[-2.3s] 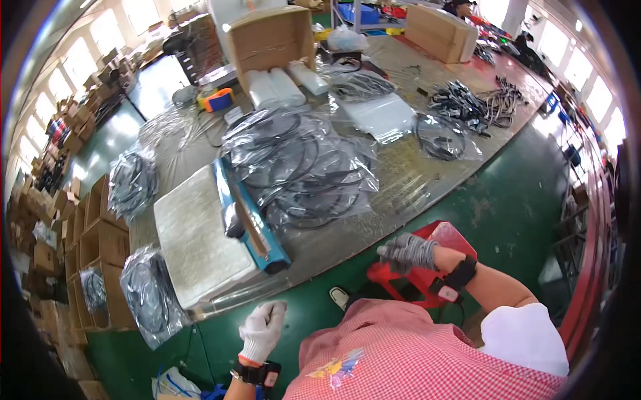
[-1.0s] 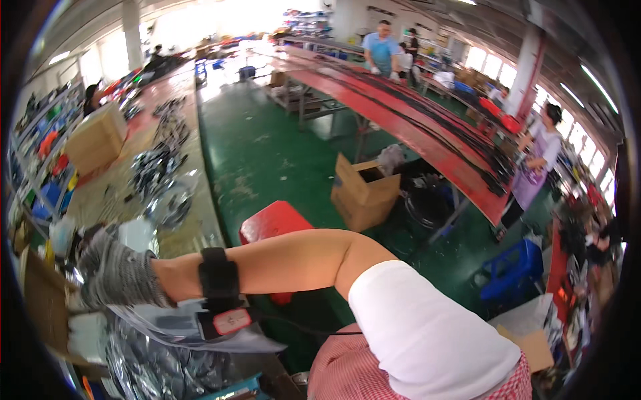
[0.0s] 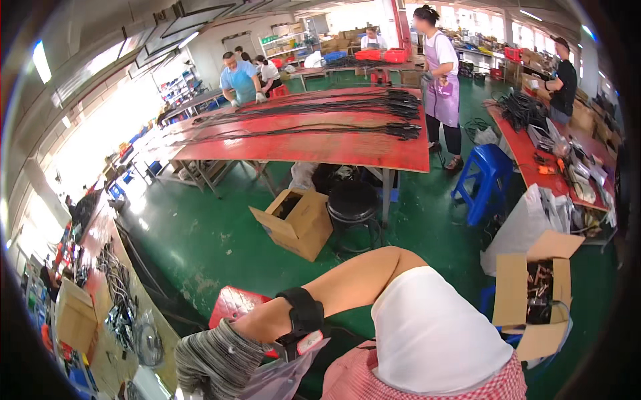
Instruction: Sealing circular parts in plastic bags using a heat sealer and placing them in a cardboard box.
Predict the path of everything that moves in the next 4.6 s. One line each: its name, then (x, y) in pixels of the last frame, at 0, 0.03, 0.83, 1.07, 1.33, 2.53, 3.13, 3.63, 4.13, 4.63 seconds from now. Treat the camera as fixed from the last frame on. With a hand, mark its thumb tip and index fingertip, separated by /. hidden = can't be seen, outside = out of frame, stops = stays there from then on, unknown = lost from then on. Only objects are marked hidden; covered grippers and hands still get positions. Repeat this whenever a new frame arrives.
clear bag with coiled black cable: (275, 378) (275, 383) outside outside outside outside outside outside outside outside
right hand: outside/(213, 386) outside/(213, 390) outside outside outside outside outside outside outside outside

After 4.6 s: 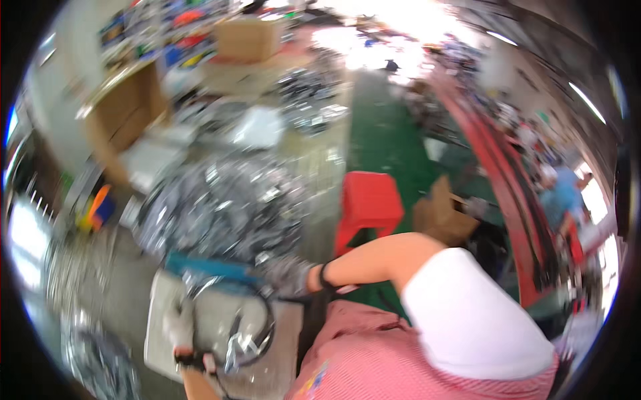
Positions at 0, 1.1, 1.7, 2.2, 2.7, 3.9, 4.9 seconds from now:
clear bag with coiled black cable: (228, 322) (221, 311) (222, 313) (218, 307) (223, 324) outside outside
blue heat sealer: (225, 273) (236, 269) (233, 269) (230, 272) (245, 268) stops
left hand: (190, 299)/(185, 304) (192, 291)/(185, 300) (187, 306)/(182, 311) (186, 277)/(178, 283) (179, 316)/(181, 329) outside outside
right hand: (271, 285)/(248, 265) (262, 290)/(241, 273) (264, 289)/(243, 270) (259, 289)/(239, 271) (310, 239)/(302, 238) outside/(251, 393) (259, 380)/(262, 366)

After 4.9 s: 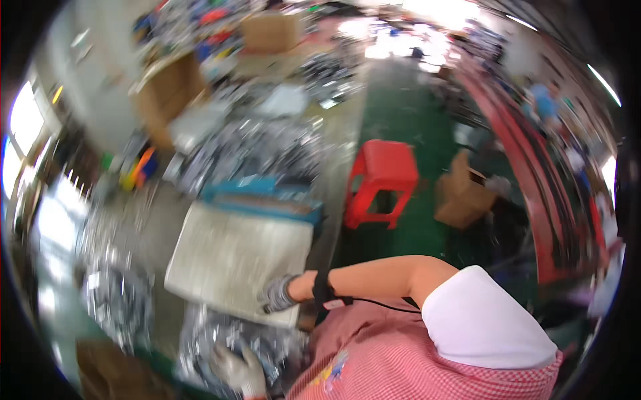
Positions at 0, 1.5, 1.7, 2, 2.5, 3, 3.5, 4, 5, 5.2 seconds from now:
clear bag with coiled black cable: (240, 348) hidden hidden (218, 350) stops
clear bag with coiled black cable: hidden (289, 125) (282, 82) (260, 184) (253, 259) (270, 262) (254, 257) (251, 267) (250, 257) (247, 260)
blue heat sealer: (260, 198) (260, 198) (260, 198) (260, 198) (260, 198) (260, 198) (260, 198) (242, 210) (251, 206) (245, 211)
left hand: (244, 348)/(216, 343) (241, 199)/(235, 210) (226, 192)/(216, 170) (179, 211)/(189, 204) (207, 228)/(208, 231) (225, 223)/(228, 229) (204, 226)/(209, 244) (204, 247)/(201, 236) (213, 262)/(210, 262) (214, 266)/(209, 274)
right hand: (262, 313)/(268, 303) (272, 97)/(267, 93) (301, 57)/(294, 50) (331, 98)/(301, 75) (303, 231)/(309, 234) (248, 215)/(242, 215) (259, 194)/(262, 195) (277, 219)/(266, 207) (280, 211)/(279, 200) (274, 211)/(277, 200)

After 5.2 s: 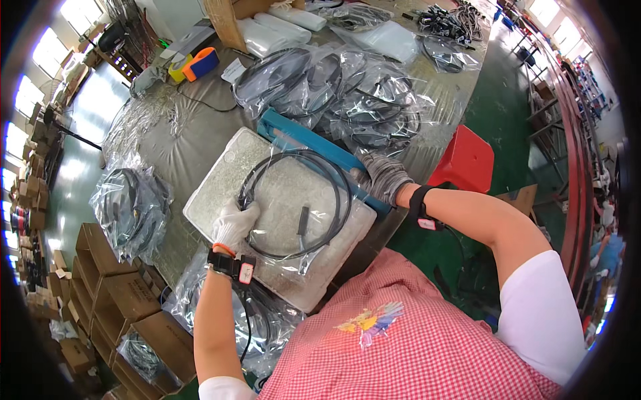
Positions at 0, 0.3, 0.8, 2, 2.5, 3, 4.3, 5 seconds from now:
clear bag with coiled black cable: (296, 203) (296, 204) (284, 212) (228, 303) (214, 311) stops
clear bag with coiled black cable: hidden hidden hidden hidden hidden hidden (316, 80) (287, 127)
blue heat sealer: (320, 156) (323, 156) (331, 164) stops
left hand: (257, 204)/(247, 207) (263, 206)/(251, 213) (256, 208)/(245, 215) (239, 333)/(223, 317) (164, 278)/(180, 259) (273, 219)/(274, 196) (244, 242)/(252, 239) (191, 155)/(220, 138)
right hand: (355, 171)/(361, 157) (354, 173)/(362, 161) (361, 157)/(363, 151) (253, 273)/(270, 270) (362, 176)/(344, 205) (450, 109)/(432, 127) (337, 47)/(340, 57) outside

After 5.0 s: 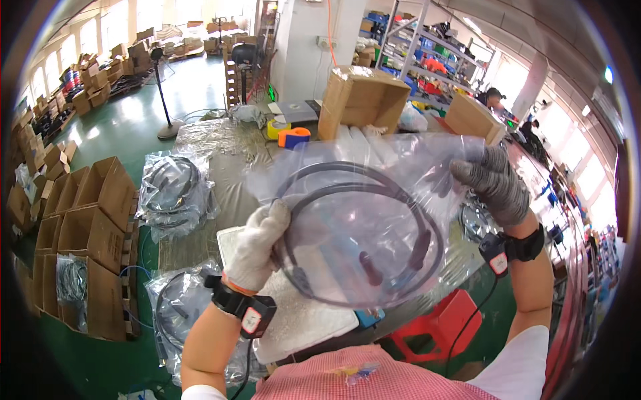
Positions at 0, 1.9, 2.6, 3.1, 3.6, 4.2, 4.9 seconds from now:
clear bag with coiled black cable: (356, 228) (297, 293) (306, 292) (314, 291) (303, 289) (299, 290) (295, 290)
blue heat sealer: (346, 280) (351, 257) (353, 258) (355, 259) (327, 252) (332, 256) (338, 262)
left hand: (292, 207)/(306, 209) (305, 245)/(310, 235) (317, 231)/(303, 235) (305, 255)/(297, 250) (269, 260)/(265, 258) (305, 243)/(298, 241) (265, 262)/(260, 263)
right hand: (451, 179)/(442, 166) (356, 294)/(358, 280) (348, 290)/(357, 279) (367, 298)/(373, 291) (329, 278)/(333, 264) unknown

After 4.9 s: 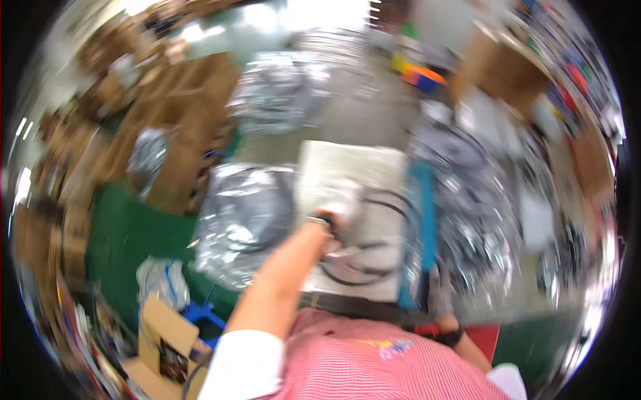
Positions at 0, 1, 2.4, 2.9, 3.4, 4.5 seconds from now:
clear bag with coiled black cable: (366, 235) (261, 199) (257, 234) (258, 239) (198, 225) (177, 151)
blue heat sealer: (421, 232) (436, 234) (436, 234) (436, 234) (436, 234) hidden
stack of bagged cable coils: (243, 225) (243, 225) (255, 238) (252, 241) (193, 226) (174, 150)
left hand: (354, 193)/(349, 192) (215, 186)/(217, 187) (225, 272)/(209, 251) (224, 261)/(241, 260) (171, 241)/(184, 244) (171, 162)/(161, 169)
right hand: (433, 266)/(433, 256) (393, 318)/(397, 314) (277, 218)/(302, 180) (275, 215)/(286, 211) (217, 209)/(229, 208) (182, 140)/(190, 142)

